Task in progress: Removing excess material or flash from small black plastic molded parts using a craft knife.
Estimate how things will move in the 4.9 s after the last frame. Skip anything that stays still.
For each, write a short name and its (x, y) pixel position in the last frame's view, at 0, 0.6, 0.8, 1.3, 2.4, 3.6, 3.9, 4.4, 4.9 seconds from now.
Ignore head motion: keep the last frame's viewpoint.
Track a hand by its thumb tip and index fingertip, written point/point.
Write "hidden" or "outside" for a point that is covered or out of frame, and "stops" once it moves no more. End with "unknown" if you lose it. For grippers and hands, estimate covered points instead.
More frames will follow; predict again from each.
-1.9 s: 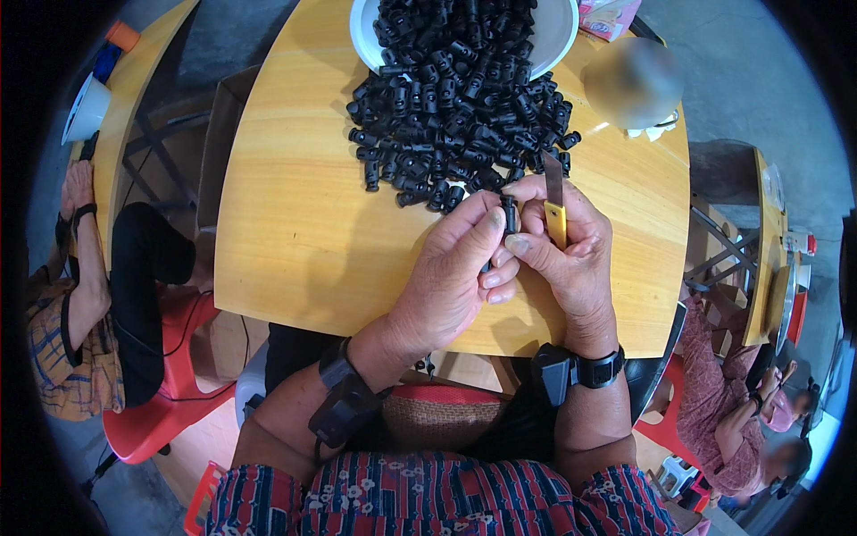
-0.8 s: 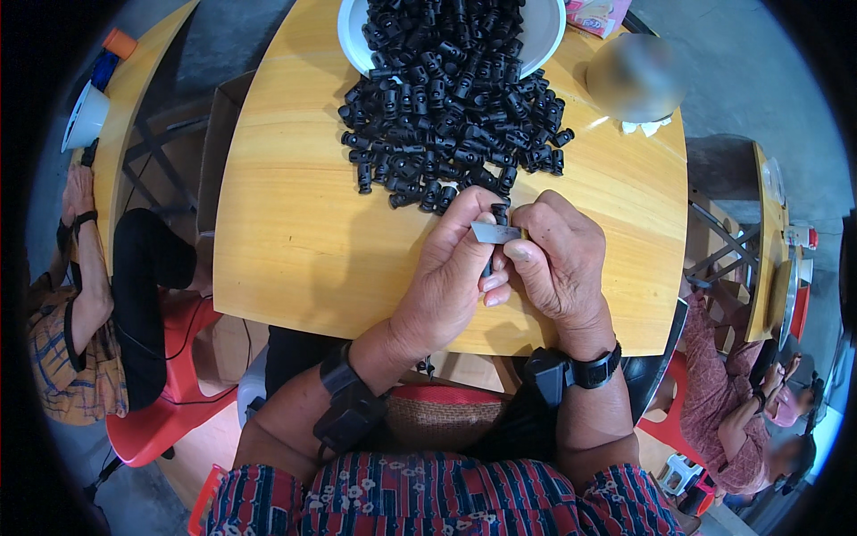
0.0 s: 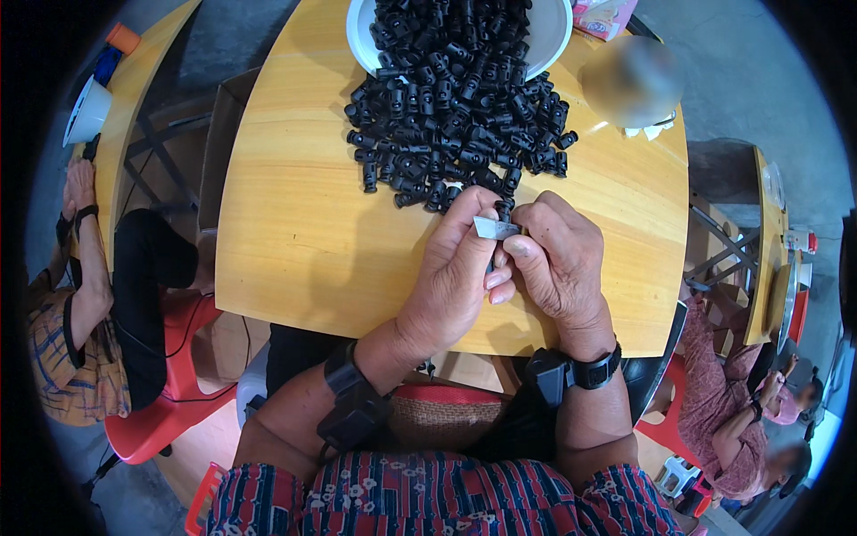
yellow craft knife: (510, 230) (508, 218) (509, 220) (506, 219) stops
black plastic cord lock: (489, 265) (488, 255) stops
right hand: (500, 239)/(517, 230) (500, 224)/(516, 220) stops

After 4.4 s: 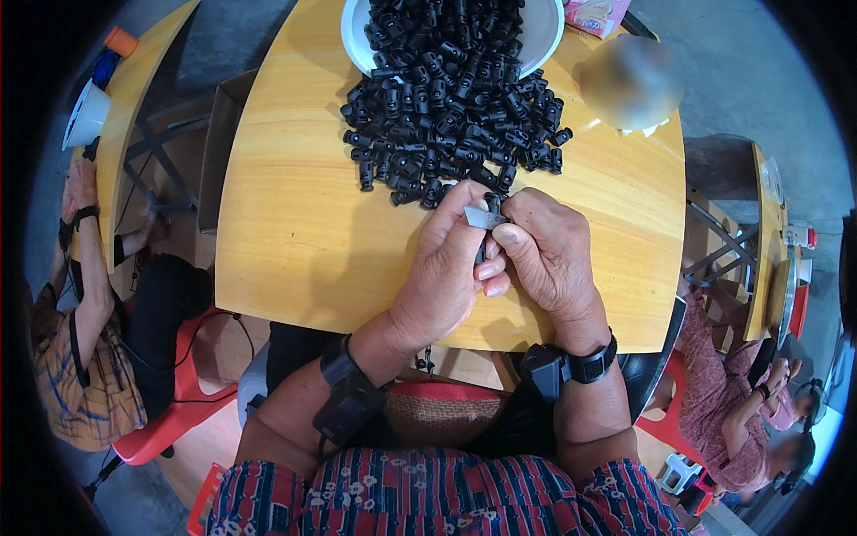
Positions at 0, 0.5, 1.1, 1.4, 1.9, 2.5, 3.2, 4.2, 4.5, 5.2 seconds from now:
yellow craft knife: (497, 220) (496, 221) (495, 214) (495, 220) (493, 214) (494, 216) (494, 222) (493, 222) (497, 213) (522, 249)
left hand: (484, 203)/(489, 218) (486, 204)/(490, 220) (479, 209)/(491, 203) (477, 210)/(492, 202) (479, 194)/(482, 216) (478, 205)/(482, 214) (470, 195)/(485, 205) (478, 204)/(497, 205) (483, 200)/(493, 209) (465, 189)/(487, 205)
right hand: (489, 226)/(509, 230) (489, 231)/(509, 230) (491, 220)/(508, 228) (489, 226)/(509, 231) (489, 221)/(506, 227) (485, 224)/(507, 228) (485, 230)/(506, 228) (487, 228)/(507, 229) (489, 222)/(509, 227) (498, 240)/(492, 194)

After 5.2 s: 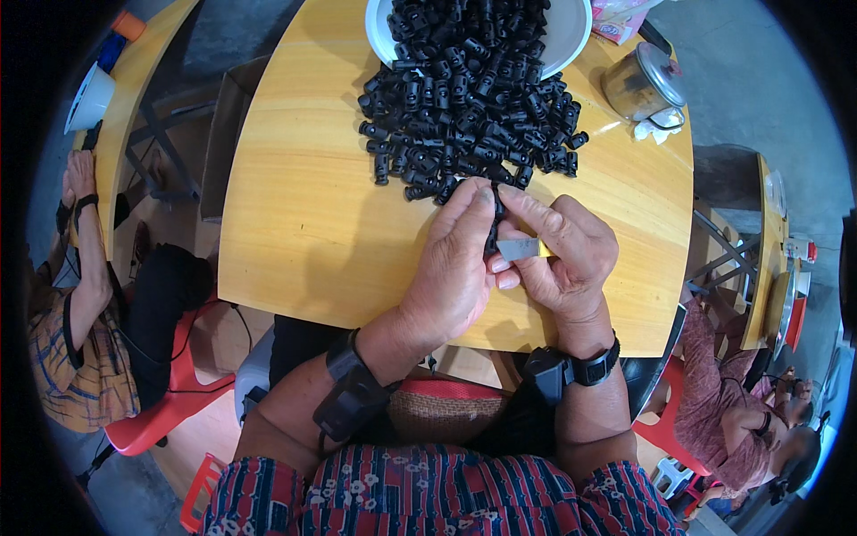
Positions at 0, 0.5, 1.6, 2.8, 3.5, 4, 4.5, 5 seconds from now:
yellow craft knife: (537, 248) (536, 256) (541, 195) (610, 204) (608, 204) (604, 206) (589, 209) (576, 215)
black plastic cord lock: (498, 206) (493, 208) (501, 212) (519, 232) (507, 253) (504, 257) stops
black plastic cord lock: (524, 176) (524, 176) hidden (551, 197) (543, 203) (540, 204) (536, 215) (526, 213)
left hand: (481, 185)/(503, 202) (472, 189)/(496, 193) (484, 194)/(509, 212) (510, 204)/(515, 206) (512, 202)/(525, 211) (505, 192)/(527, 219) (512, 202)/(532, 224) (506, 202)/(538, 210)
right hand: (512, 237)/(510, 191) (504, 238)/(511, 199) (541, 203)/(532, 174) (546, 210)/(565, 184) (542, 220)/(558, 194) (544, 216)/(551, 189) (549, 214)/(535, 190) (523, 239)/(520, 193)

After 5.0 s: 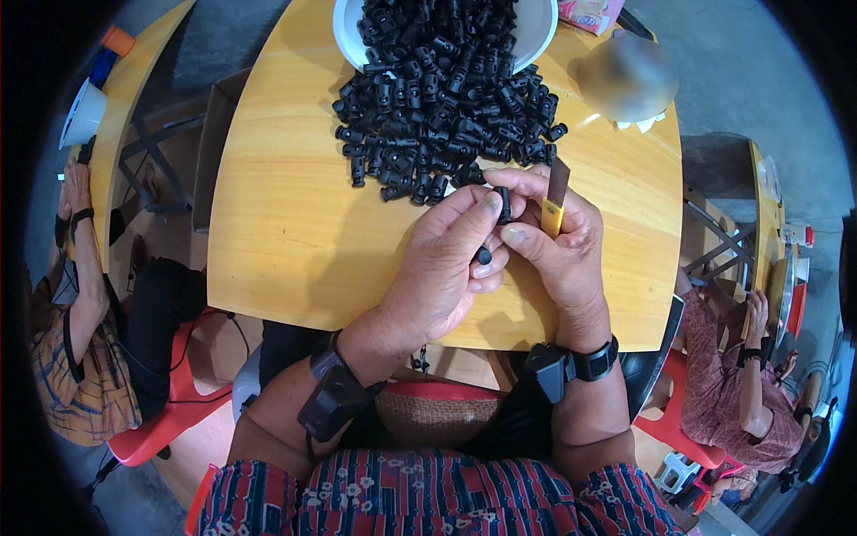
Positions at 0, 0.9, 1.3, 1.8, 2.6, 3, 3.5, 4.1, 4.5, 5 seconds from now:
yellow craft knife: (554, 205) (515, 200) (496, 216) (495, 216) (497, 221) (492, 211) stops
black plastic cord lock: (502, 205) (482, 203) (484, 200) stops
left hand: (482, 196)/(516, 203) (470, 185)/(486, 206) (467, 185)/(478, 211) (470, 187)/(481, 209) (474, 199)/(479, 216) (473, 190)/(479, 206) (472, 189)/(480, 211) (466, 192)/(484, 206) (472, 188)/(480, 211) (473, 189)/(482, 210)
right hand: (501, 232)/(496, 187) (522, 205)/(517, 204) (484, 226)/(509, 222) stops

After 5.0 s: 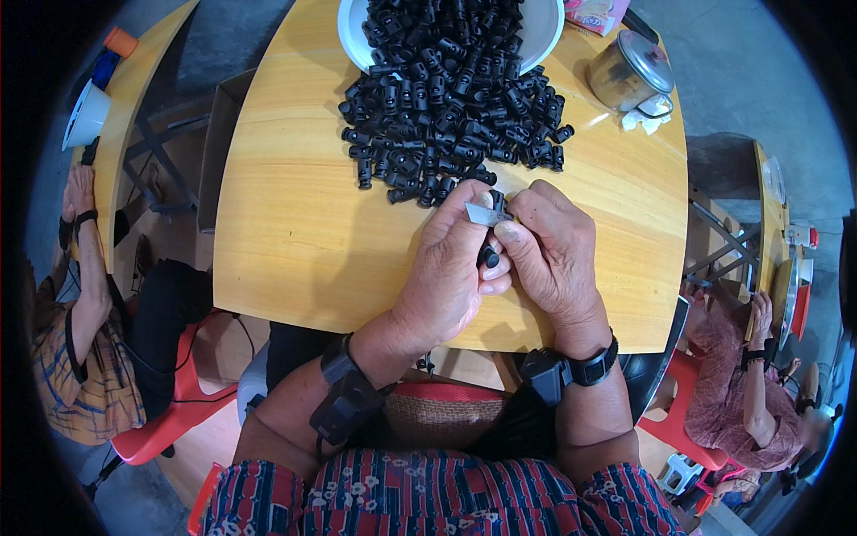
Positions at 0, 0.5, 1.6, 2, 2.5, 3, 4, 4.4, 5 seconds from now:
yellow craft knife: (501, 217) (502, 208) (500, 227) (502, 220) (500, 212) (534, 184) (552, 223) (557, 220) (563, 221)
black plastic cord lock: (497, 204) (495, 203) (496, 211) (498, 204) (499, 202) (493, 209) (494, 209) (505, 215) (515, 217)
left hand: (482, 192)/(490, 212) (483, 199)/(499, 205) (479, 204)/(500, 215) (481, 197)/(498, 201) (485, 200)/(500, 203) (480, 196)/(501, 206) (476, 193)/(500, 208) (483, 196)/(513, 206) (490, 195)/(516, 215)
right hand: (491, 226)/(513, 223) (500, 215)/(516, 220) (491, 232)/(513, 232) (494, 227)/(514, 228) (498, 216)/(518, 223) (524, 199)/(529, 210) (514, 229)/(516, 190) (500, 235)/(506, 202) (505, 237)/(510, 205)

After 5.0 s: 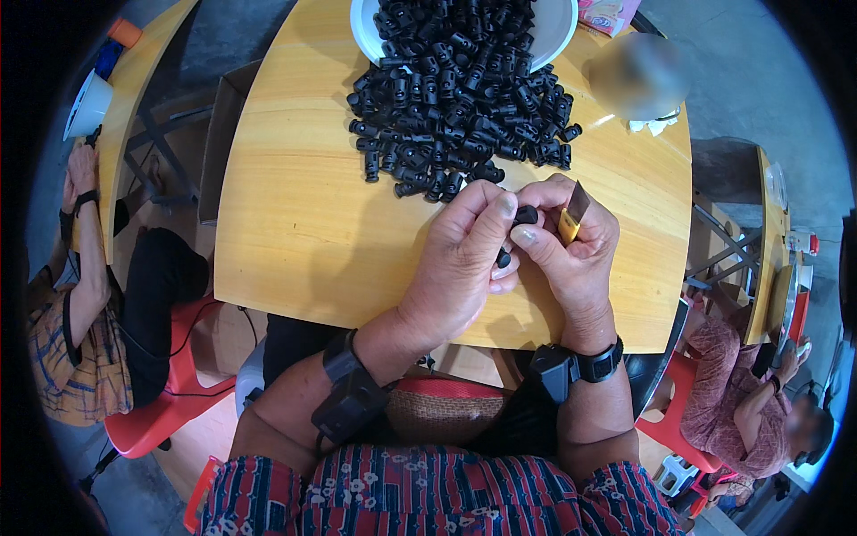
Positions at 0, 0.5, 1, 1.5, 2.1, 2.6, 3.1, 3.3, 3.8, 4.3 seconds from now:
yellow craft knife: (570, 220) (589, 210) (556, 226) (562, 205) (537, 198) (535, 197) (604, 199) (599, 202) (592, 206) (588, 213)
black plastic cord lock: (502, 259) (499, 260) (491, 255) (462, 242) (474, 248) (477, 253) (489, 261) (489, 263) stops
black plastic cord lock: (524, 214) (531, 205) (503, 221) (462, 220) (481, 230) (480, 237) (490, 244) (496, 239) (474, 229) (477, 234)
black plastic cord lock: hidden hidden hidden (498, 196) (511, 195) (513, 197) (541, 189) (529, 207) (527, 219) (517, 210)
left hand: (500, 191)/(524, 212) (496, 197)/(518, 204) (481, 188)/(519, 199) (439, 174)/(464, 202) (467, 184)/(480, 201) (467, 184)/(486, 212) (486, 188)/(511, 199) (486, 188)/(518, 211) (514, 206)/(520, 223) (502, 202)/(529, 204)
right hand: (512, 234)/(519, 202) (529, 223)/(535, 191) (507, 239)/(509, 192) (522, 204)/(530, 185) (519, 207)/(528, 189) (524, 209)/(528, 187) (542, 203)/(553, 185) (542, 209)/(549, 190) (534, 216)/(531, 202) (522, 238)/(530, 179)

